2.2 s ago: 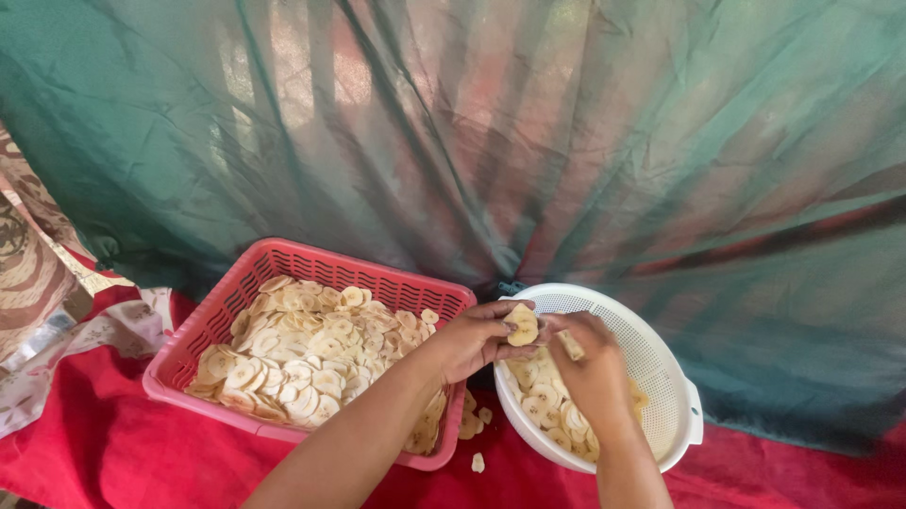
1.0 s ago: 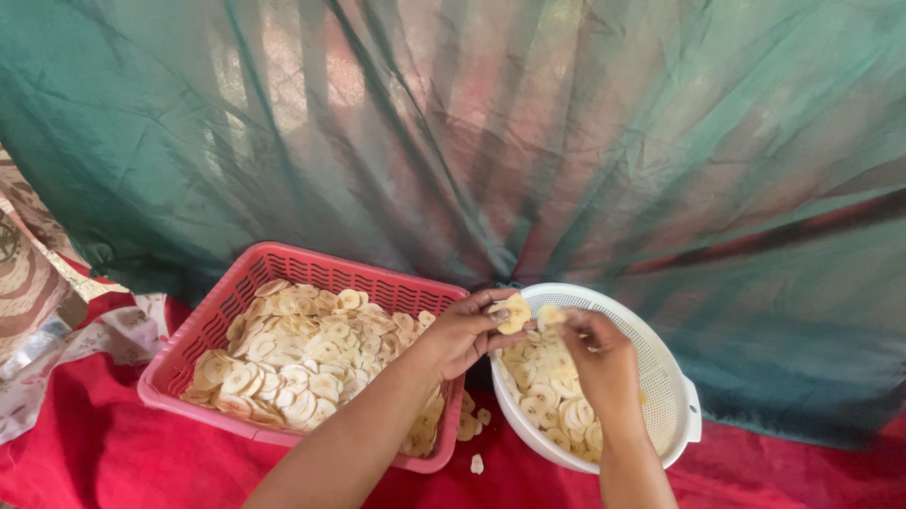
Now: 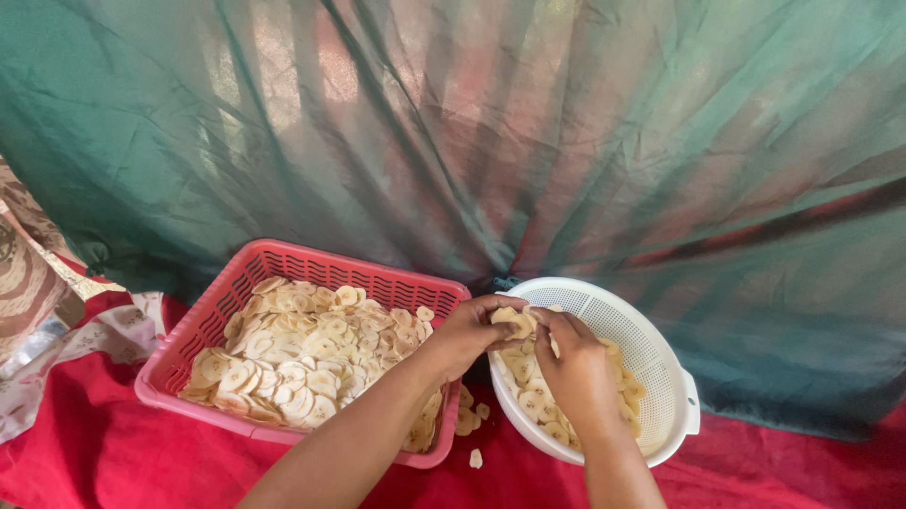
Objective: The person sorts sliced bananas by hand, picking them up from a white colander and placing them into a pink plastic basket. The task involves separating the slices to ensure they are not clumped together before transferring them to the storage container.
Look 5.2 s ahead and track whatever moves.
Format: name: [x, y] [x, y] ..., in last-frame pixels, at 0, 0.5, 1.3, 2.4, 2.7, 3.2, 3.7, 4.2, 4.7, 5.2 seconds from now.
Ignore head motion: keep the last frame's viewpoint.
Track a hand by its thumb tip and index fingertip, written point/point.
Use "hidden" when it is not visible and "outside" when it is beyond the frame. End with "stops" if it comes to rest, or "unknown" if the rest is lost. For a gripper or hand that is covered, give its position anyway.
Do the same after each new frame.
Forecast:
left hand: [515, 329]/[528, 307] [515, 327]/[525, 311] [516, 326]/[524, 326] [518, 321]/[527, 320] [502, 321]/[523, 299] [517, 319]/[523, 300] [521, 329]/[526, 308] [519, 330]/[525, 309] [518, 325]/[522, 307] [496, 311]/[509, 291]
right hand: [539, 334]/[536, 311] [547, 323]/[548, 302] [546, 328]/[547, 314] [537, 335]/[536, 310] [578, 311]/[584, 304] [524, 339]/[527, 312] [541, 334]/[537, 312] [535, 335]/[536, 313] [573, 316]/[570, 297] [573, 314]/[579, 302]

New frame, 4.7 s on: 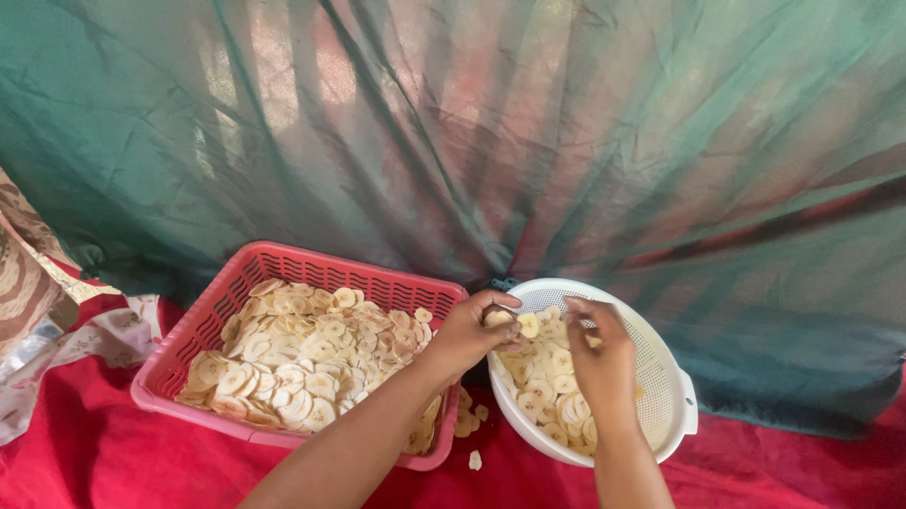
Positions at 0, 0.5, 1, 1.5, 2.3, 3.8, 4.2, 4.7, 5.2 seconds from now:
small clump of banana slices: [500, 320] [503, 318] [506, 316] [503, 316] [498, 315] [513, 322] [524, 323] [525, 328] [520, 331]
left hand: [517, 326]/[521, 307] [494, 312]/[507, 291] [506, 324]/[516, 302] [518, 328]/[522, 305] [518, 327]/[519, 302] [515, 326]/[526, 319] stops
right hand: [571, 317]/[568, 297] [571, 314]/[577, 302] [541, 329]/[540, 316] [545, 323]/[545, 311] [539, 328]/[542, 306] [560, 332]/[551, 312] [541, 331]/[538, 315] [536, 333]/[534, 312] [534, 338]/[531, 317]

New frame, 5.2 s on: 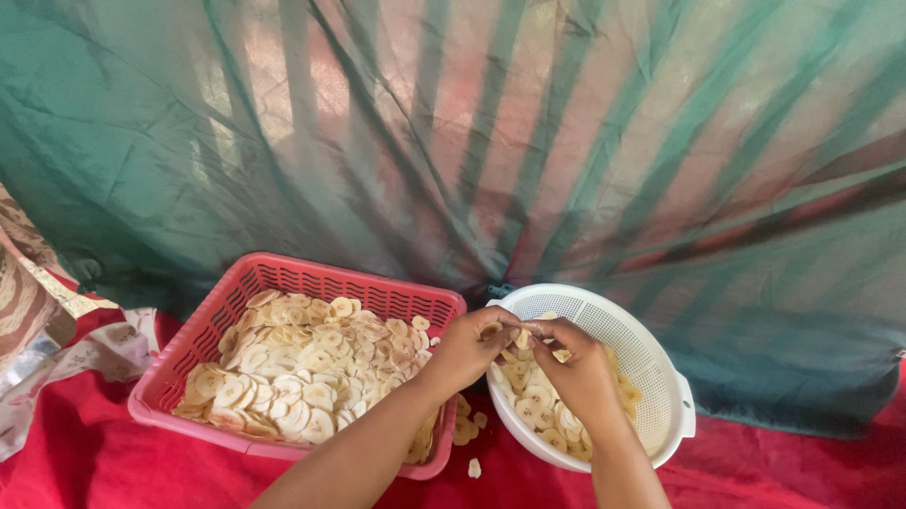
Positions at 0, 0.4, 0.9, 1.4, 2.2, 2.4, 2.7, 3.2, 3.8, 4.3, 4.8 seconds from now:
small clump of banana slices: [515, 336] [496, 332] [493, 328] [502, 327] [517, 324] [523, 326] [524, 330] [520, 329] hidden hidden hidden
left hand: [514, 331]/[521, 329] [520, 341]/[526, 329] [514, 339]/[522, 317] [491, 322]/[507, 292] [509, 337]/[512, 279] [518, 337]/[516, 279] [515, 338]/[519, 281] [513, 338]/[522, 288] [513, 346]/[522, 283] [296, 308]/[326, 293] [284, 304]/[316, 295]
right hand: [530, 344]/[526, 323] [531, 342]/[531, 328] [563, 320]/[564, 303] [547, 328]/[553, 314] [523, 343]/[528, 319] [525, 340]/[531, 317] [528, 337]/[531, 314] [539, 334]/[534, 312] [525, 339]/[520, 324] [583, 315]/[577, 310] [577, 314]/[573, 310]

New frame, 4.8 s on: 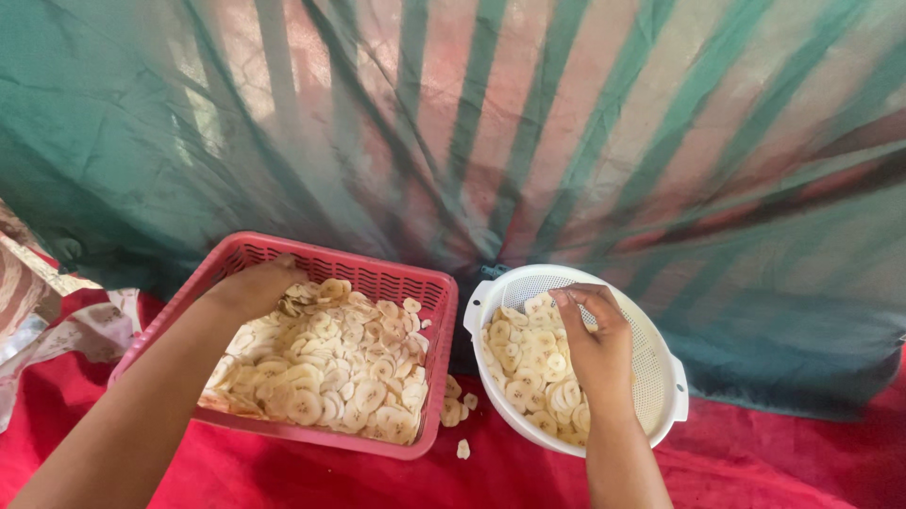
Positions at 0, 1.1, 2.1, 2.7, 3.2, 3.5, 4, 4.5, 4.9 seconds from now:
large clump of banana slices: [300, 294] [301, 292] [297, 279] [383, 308] [345, 317] [339, 306] [328, 281] [472, 302] [472, 301]
left hand: [271, 288]/[304, 279] [277, 301]/[299, 279] [293, 265]/[305, 257] [369, 302]/[383, 292] [341, 313]/[347, 312] [346, 302]/[352, 295] [335, 284]/[335, 262] [468, 299]/[485, 289] [468, 300]/[488, 293]
right hand: [558, 298]/[555, 294] [552, 302]/[550, 296] [542, 304]/[542, 296] [520, 318]/[521, 300] [509, 322]/[507, 305] [507, 324]/[505, 306] [508, 325]/[506, 307] [485, 349]/[483, 315] [488, 350]/[494, 325]

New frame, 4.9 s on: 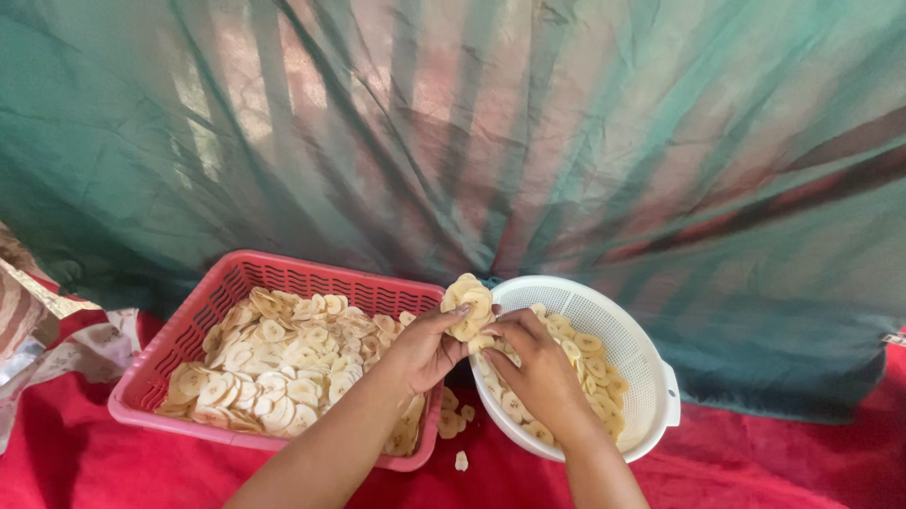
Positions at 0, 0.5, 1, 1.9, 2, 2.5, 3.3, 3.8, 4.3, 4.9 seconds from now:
large clump of banana slices: [467, 307] [471, 308] [468, 304] [487, 327] [486, 327] [484, 328] stops
left hand: [464, 306]/[483, 298] [464, 320]/[486, 301] [460, 316]/[482, 288] [482, 320]/[498, 301] [483, 321]/[498, 302] [493, 326]/[500, 304] [488, 319]/[502, 308] [490, 321]/[501, 312] [492, 320]/[502, 310] [489, 320]/[495, 308]
right hand: [484, 355]/[489, 330] [491, 355]/[487, 336] [503, 345]/[502, 331] [507, 335]/[506, 318] [512, 332]/[512, 318] [561, 308]/[560, 295] [496, 343]/[506, 318] [503, 336]/[501, 318] [550, 313]/[546, 302] [503, 336]/[505, 316]

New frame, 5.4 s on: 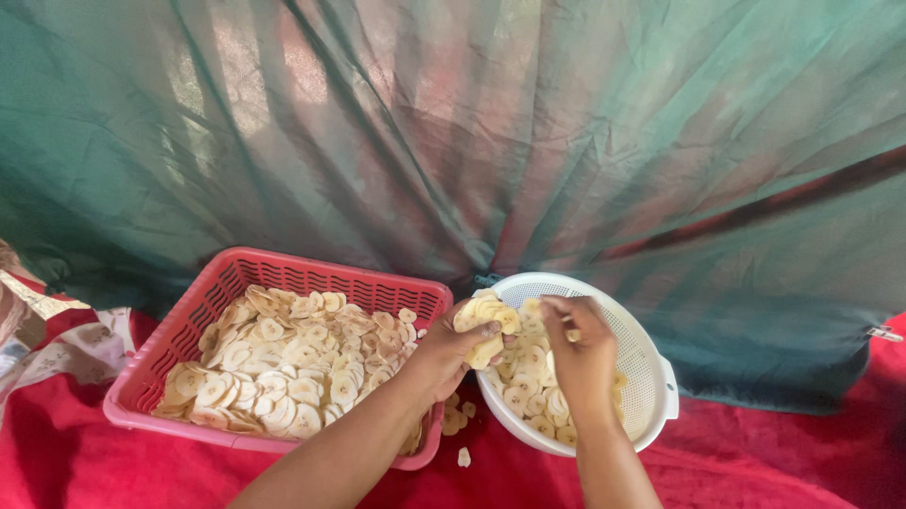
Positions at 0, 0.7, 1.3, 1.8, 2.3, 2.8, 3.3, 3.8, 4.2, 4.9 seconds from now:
right hand: [544, 312]/[544, 300] [515, 330]/[511, 310] [522, 326]/[521, 311] [510, 334]/[511, 303] [514, 327]/[523, 317] [514, 332]/[510, 315] [518, 335]/[519, 324] [505, 335]/[511, 315] [515, 329]/[517, 317] [511, 329]/[516, 317]

